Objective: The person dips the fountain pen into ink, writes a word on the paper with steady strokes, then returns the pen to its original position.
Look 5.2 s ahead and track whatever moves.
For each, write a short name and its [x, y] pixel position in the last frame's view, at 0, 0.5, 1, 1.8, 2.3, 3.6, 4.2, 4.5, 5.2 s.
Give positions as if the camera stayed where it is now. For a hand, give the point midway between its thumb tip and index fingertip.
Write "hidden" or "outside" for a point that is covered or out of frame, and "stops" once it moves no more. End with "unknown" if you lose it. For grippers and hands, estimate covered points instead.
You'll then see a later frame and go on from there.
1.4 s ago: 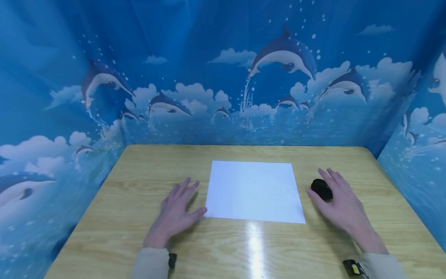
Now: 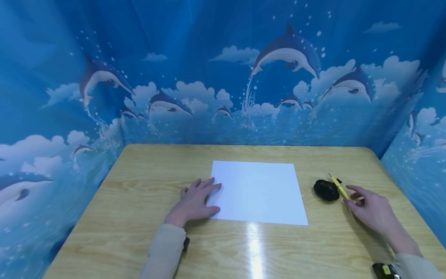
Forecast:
yellow fountain pen: [342, 191] [342, 190] [343, 190] [351, 195] [350, 198] [343, 187] stops
right hand: [346, 195] [344, 195] [347, 196] [355, 199] [352, 200] [340, 187] [339, 186] [335, 188] [331, 188]

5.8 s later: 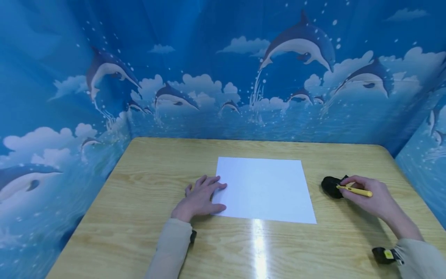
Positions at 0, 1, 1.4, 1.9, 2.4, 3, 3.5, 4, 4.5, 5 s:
yellow fountain pen: [353, 190] [357, 187] [357, 187] [349, 186] [335, 183] [319, 180] [309, 178] [299, 179] [290, 177] [281, 174]
right hand: [339, 189] [342, 186] [341, 183] [332, 181] [318, 179] [304, 178] [294, 176] [285, 177] [276, 174] [270, 173]

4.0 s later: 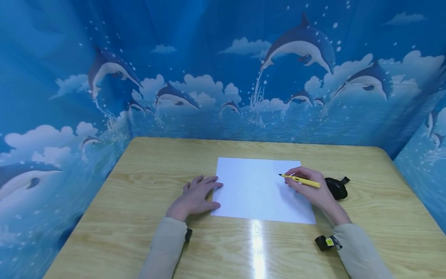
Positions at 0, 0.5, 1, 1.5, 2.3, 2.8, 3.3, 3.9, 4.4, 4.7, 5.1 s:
yellow fountain pen: [299, 180] [290, 177] [281, 174] [271, 172] [257, 170] [249, 169] [244, 169] [243, 170] [244, 170] stops
right hand: [285, 177] [276, 175] [270, 173] [259, 172] [246, 171] [238, 171] [234, 171] [233, 173] [235, 173] stops

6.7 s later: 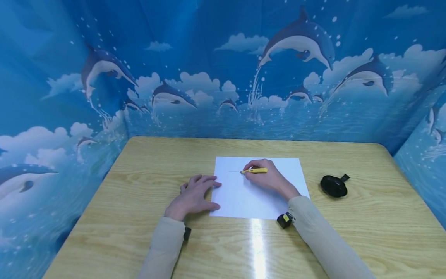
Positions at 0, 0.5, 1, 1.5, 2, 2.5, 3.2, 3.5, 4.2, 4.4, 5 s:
yellow fountain pen: [254, 170] [256, 171] [259, 171] [262, 171] [265, 171] [268, 171] [273, 172] [275, 172] [279, 172] [281, 172] [284, 173]
right hand: [244, 173] [246, 173] [248, 173] [251, 173] [254, 173] [257, 174] [263, 174] [265, 174] [269, 174] [270, 174] [273, 174]

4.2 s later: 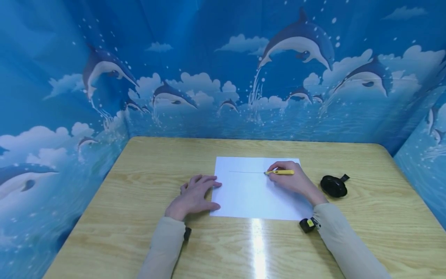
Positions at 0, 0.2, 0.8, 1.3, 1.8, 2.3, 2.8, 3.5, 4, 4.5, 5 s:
yellow fountain pen: [279, 172] [281, 172] [284, 173] [286, 173] [288, 173] [289, 174] [291, 174] [294, 174] [296, 174] [299, 175] [301, 175]
right hand: [269, 174] [270, 174] [273, 174] [275, 174] [277, 174] [279, 174] [280, 174] [283, 174] [286, 175] [289, 175] [290, 175]

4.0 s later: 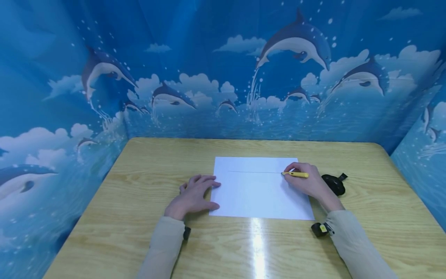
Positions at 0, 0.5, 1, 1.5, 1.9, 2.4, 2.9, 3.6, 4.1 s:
yellow fountain pen: [295, 174] [297, 174] [299, 174] [301, 175] [302, 174] [303, 175] [295, 170] [272, 164] [271, 162]
right hand: [284, 174] [287, 174] [288, 174] [291, 175] [292, 175] [293, 174] [283, 169] [263, 165] [262, 163]

